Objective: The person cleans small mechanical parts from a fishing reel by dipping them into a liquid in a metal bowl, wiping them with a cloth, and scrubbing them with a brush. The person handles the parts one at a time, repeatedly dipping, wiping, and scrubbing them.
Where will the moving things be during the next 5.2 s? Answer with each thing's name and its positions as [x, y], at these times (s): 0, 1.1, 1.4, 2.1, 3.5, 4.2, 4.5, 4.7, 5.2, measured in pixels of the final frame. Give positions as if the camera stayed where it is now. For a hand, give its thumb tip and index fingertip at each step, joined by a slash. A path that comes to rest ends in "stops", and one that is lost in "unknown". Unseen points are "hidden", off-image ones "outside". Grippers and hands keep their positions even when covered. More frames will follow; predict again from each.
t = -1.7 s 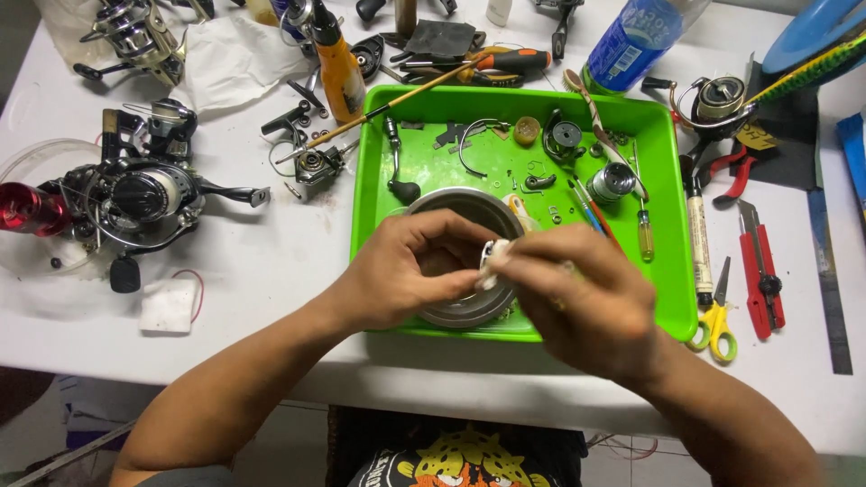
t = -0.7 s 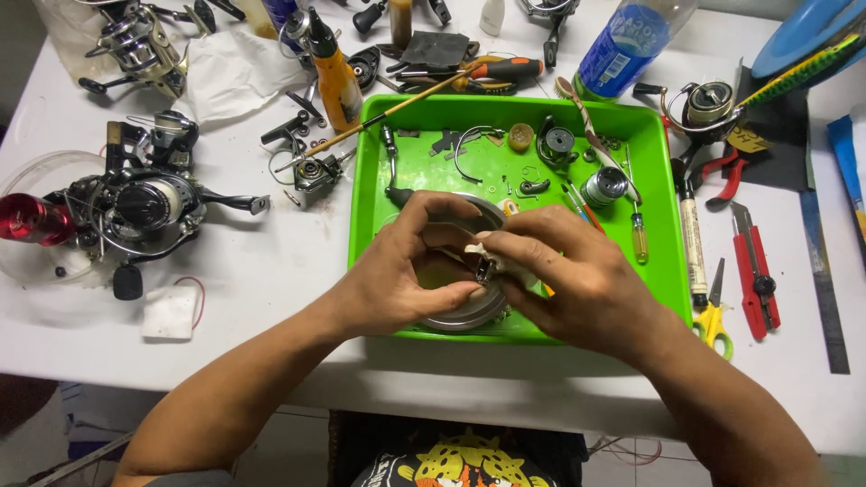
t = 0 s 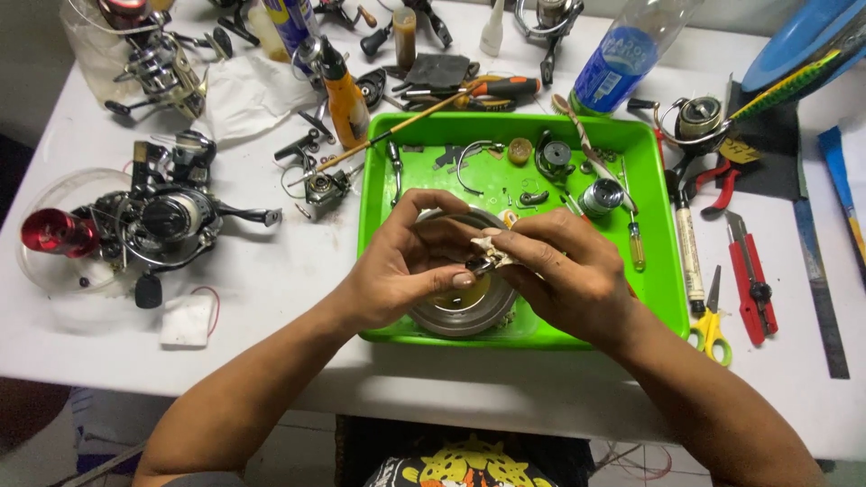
stained white wiping cloth: [491, 252] [488, 256] [493, 256] [490, 265] [494, 252] [512, 249] [506, 257] [491, 252] [492, 251]
left hand: [471, 279]/[465, 204] [471, 272]/[464, 210] [468, 274]/[467, 209] [479, 295]/[479, 235] [482, 272]/[479, 234] [484, 272]/[480, 235] [480, 274]/[480, 235] [484, 274]/[484, 242] [485, 276]/[484, 247]
right hand: [497, 258]/[486, 237] [498, 260]/[482, 240] [504, 265]/[490, 243] [502, 275]/[488, 255] [499, 262]/[488, 250] [522, 260]/[519, 246] [500, 269]/[497, 250] [502, 261]/[497, 248] [501, 256]/[496, 244]

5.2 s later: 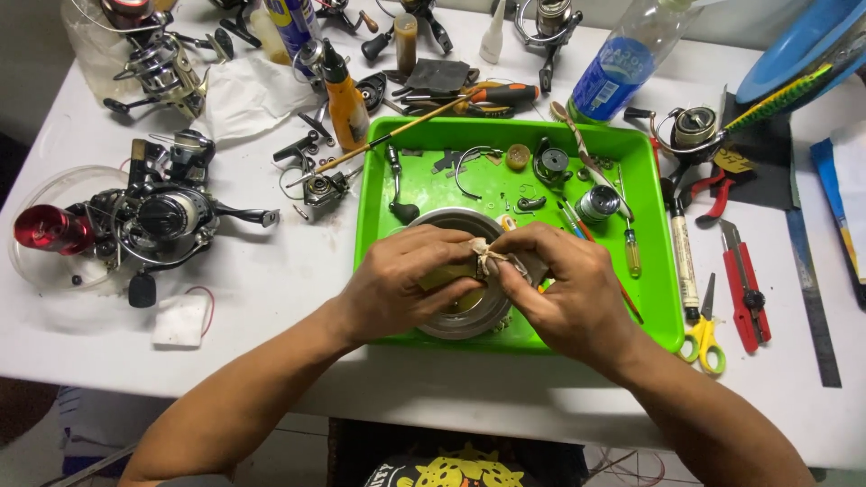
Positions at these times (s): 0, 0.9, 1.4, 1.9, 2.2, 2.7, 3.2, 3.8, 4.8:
round silver reel part: [482, 264] [472, 263] [493, 258] [491, 172] [482, 183] stops
stained white wiping cloth: [490, 256] [546, 226] [535, 265] [543, 259] [548, 255] [555, 250] [560, 268] [561, 275] [565, 289]
steel bowl: [453, 273] [453, 273] [453, 273] [453, 273] [448, 273] [459, 270] [465, 278] [468, 284] [464, 292]
left hand: [482, 280]/[482, 251] [473, 278]/[473, 240] [486, 282]/[488, 236] [416, 198]/[407, 163] [432, 230]/[430, 211] [424, 227]/[432, 214] [424, 238]/[441, 214] [427, 240]/[440, 225] [430, 241]/[448, 225]
right hand: [499, 260]/[494, 248] [557, 231]/[552, 206] [507, 273]/[502, 260] [496, 181]/[505, 167] [495, 177]/[510, 175] [522, 250]/[531, 241] [525, 257]/[533, 278] [524, 271]/[543, 281] [522, 290]/[543, 300]

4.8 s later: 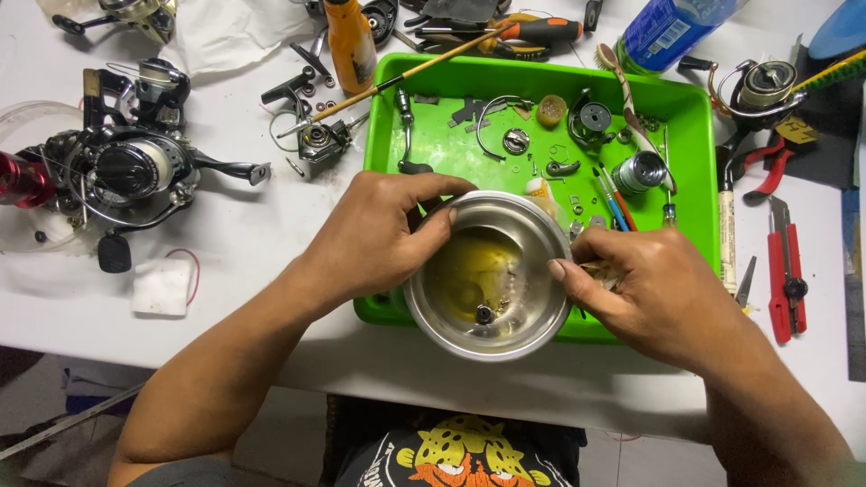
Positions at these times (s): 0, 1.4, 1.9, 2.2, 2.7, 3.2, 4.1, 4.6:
stained white wiping cloth: [602, 273] hidden [652, 284] stops
steel bowl: [489, 275] [471, 251] [472, 254] [474, 253] [475, 257] stops
yellow and white screwdriver: [543, 199] [543, 199] [549, 235] [552, 231] [701, 149] [579, 228] [597, 228] [613, 198]
left hand: [453, 213]/[474, 194] [441, 191]/[453, 170] [434, 192]/[459, 171] [433, 192]/[456, 169] [440, 199]/[458, 177] [439, 201]/[455, 181] [442, 198]/[459, 183] [439, 204]/[454, 188]
right hand: [554, 273]/[575, 284] [592, 250]/[590, 230] [549, 217]/[554, 215] [550, 225]/[556, 219] [698, 176]/[687, 125] [562, 254]/[565, 210] [575, 255]/[584, 210] [612, 215]/[608, 169]

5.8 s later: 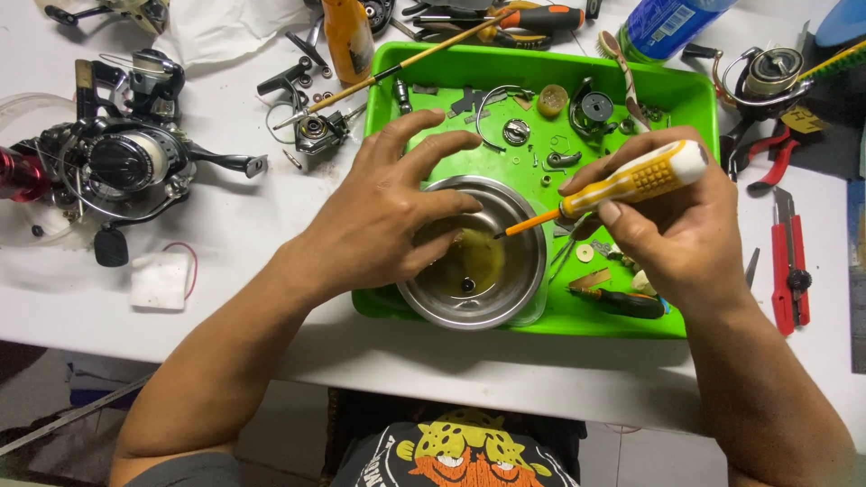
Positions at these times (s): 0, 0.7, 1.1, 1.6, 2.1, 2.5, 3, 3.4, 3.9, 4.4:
yellow and white screwdriver: [616, 185] [593, 231] [580, 235] [565, 234] [568, 232] [577, 227] [609, 210] [636, 210] [650, 210] [654, 220]
thin flat washer: [452, 272] [452, 272] [452, 272] [452, 272] [452, 272] [452, 272] hidden hidden hidden [461, 240]
left hand: [457, 239]/[472, 209] [444, 199]/[452, 174] [444, 193]/[453, 173] [446, 194]/[456, 172] [446, 196]/[456, 172] [445, 197]/[456, 172] [476, 235]/[457, 208] [481, 255]/[467, 267] [494, 257]/[476, 259] [485, 252]/[474, 243]
right hand: [600, 207]/[621, 162] [579, 260]/[581, 210] [557, 267]/[564, 221] [550, 266]/[549, 218] [551, 263]/[553, 214] [563, 261]/[564, 212] [588, 240]/[602, 191] [604, 233]/[628, 185] [611, 235]/[636, 183] [614, 242]/[634, 193]

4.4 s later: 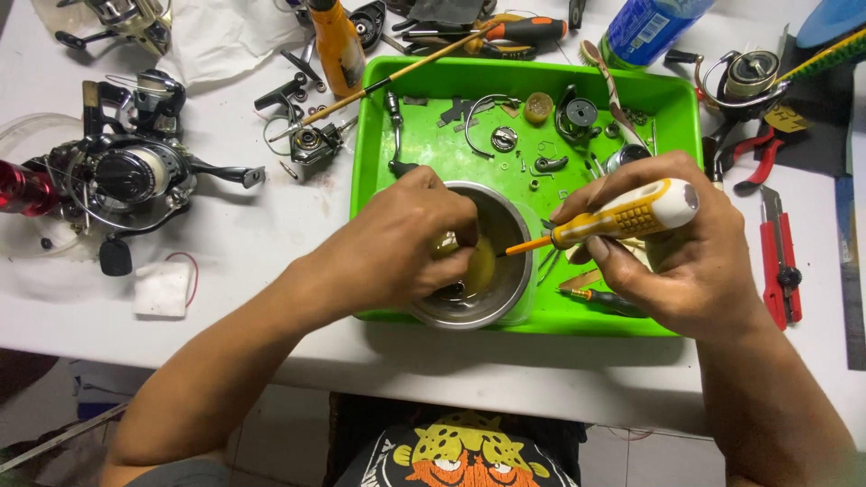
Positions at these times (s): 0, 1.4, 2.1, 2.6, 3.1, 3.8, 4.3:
stained white wiping cloth: [631, 252] [631, 252] [631, 252] [663, 244] [495, 265] [506, 240] [508, 245]
yellow and white screwdriver: [612, 219] [557, 333] [543, 330] stops
thin flat washer: [447, 245] hidden hidden [475, 224] hidden hidden hidden
left hand: [471, 256]/[460, 248] [456, 254]/[495, 203] [464, 253]/[498, 208] [474, 239]/[484, 193] [504, 213]/[514, 181] [494, 213]/[510, 169] [501, 242]/[512, 189]
right hand: [590, 243]/[606, 196] [569, 342]/[555, 314] [642, 286]/[644, 239] [689, 242]/[703, 221] [554, 222]/[530, 186] [541, 230]/[531, 186] [541, 233]/[526, 187]

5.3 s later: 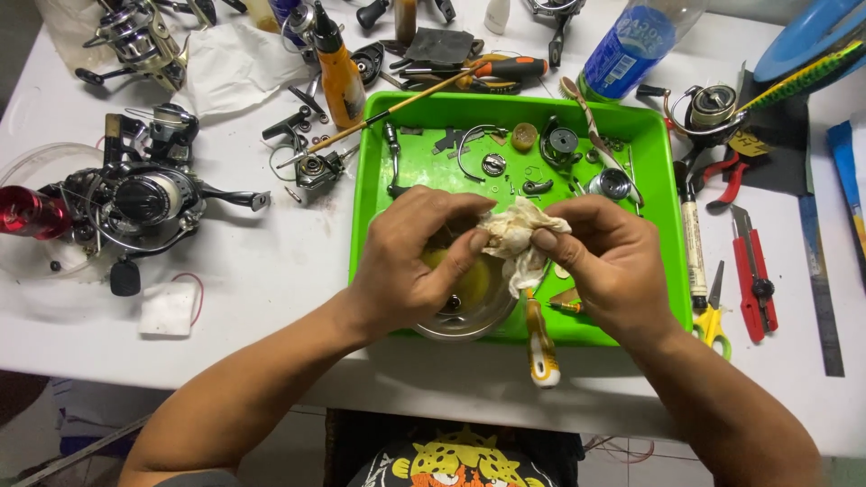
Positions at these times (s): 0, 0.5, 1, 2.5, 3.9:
stained white wiping cloth: [520, 239] [482, 246] [506, 238] [501, 244] [488, 246]
left hand: [484, 236]/[490, 208] [467, 233]/[478, 202] [490, 240]/[491, 210] [492, 236]/[489, 209] [485, 238]/[473, 181]
right hand: [541, 239]/[544, 220] [488, 242]/[481, 226] [506, 226]/[499, 211] [505, 227]/[504, 210] [498, 230]/[496, 224]

